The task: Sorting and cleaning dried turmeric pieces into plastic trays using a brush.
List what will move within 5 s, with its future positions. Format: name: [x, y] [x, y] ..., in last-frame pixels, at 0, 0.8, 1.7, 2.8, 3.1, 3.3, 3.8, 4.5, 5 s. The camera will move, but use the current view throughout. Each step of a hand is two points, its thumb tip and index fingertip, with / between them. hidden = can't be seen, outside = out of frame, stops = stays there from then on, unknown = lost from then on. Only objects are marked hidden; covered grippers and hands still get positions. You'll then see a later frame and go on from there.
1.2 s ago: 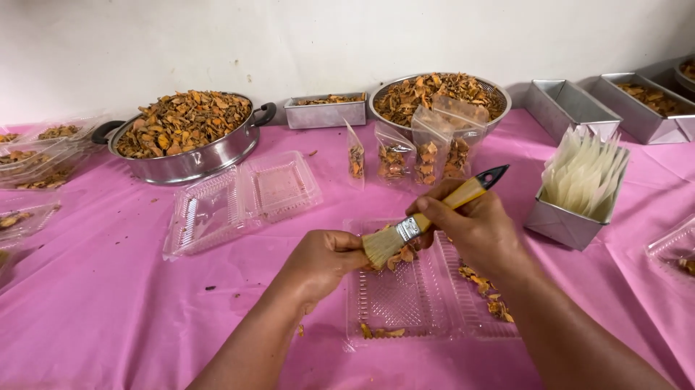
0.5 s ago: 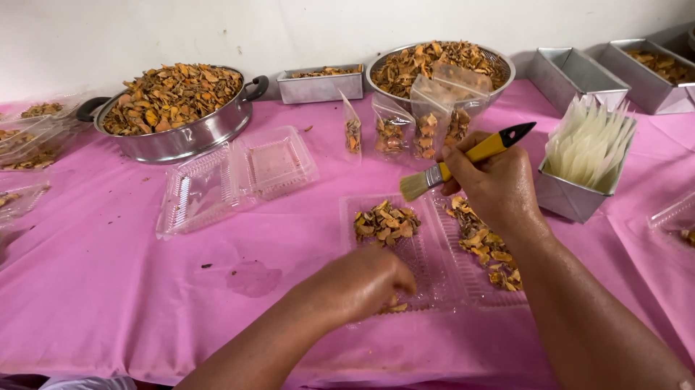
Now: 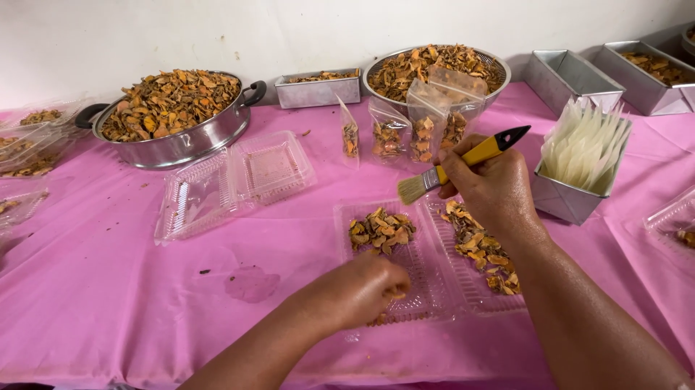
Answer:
yellow-handled brush: [464, 161] [470, 157] [581, 296] [525, 320] [524, 318] [532, 322] [519, 335] [465, 199] [514, 192]
clear clamshell tray with turmeric pieces: [430, 259] [430, 259] [379, 294] [397, 290] [397, 290] [397, 290] [393, 285] [393, 229] [400, 231]
small bunch of turmeric slivers: [377, 320] [377, 320] [377, 320] outside outside hidden hidden hidden hidden
left hand: [387, 293]/[405, 291] [368, 208]/[376, 196] [300, 291]/[297, 286] outside outside/[441, 388] [405, 354]/[406, 363] [311, 274]/[322, 274] [377, 340]/[374, 336] [412, 311]/[426, 284]
right hand: [439, 152]/[441, 164] [444, 145]/[447, 156] [544, 294]/[528, 278] [486, 313]/[487, 302] [487, 313]/[487, 302] [492, 313]/[491, 302] [490, 330]/[483, 324] [451, 206]/[448, 200] [497, 199]/[495, 193]

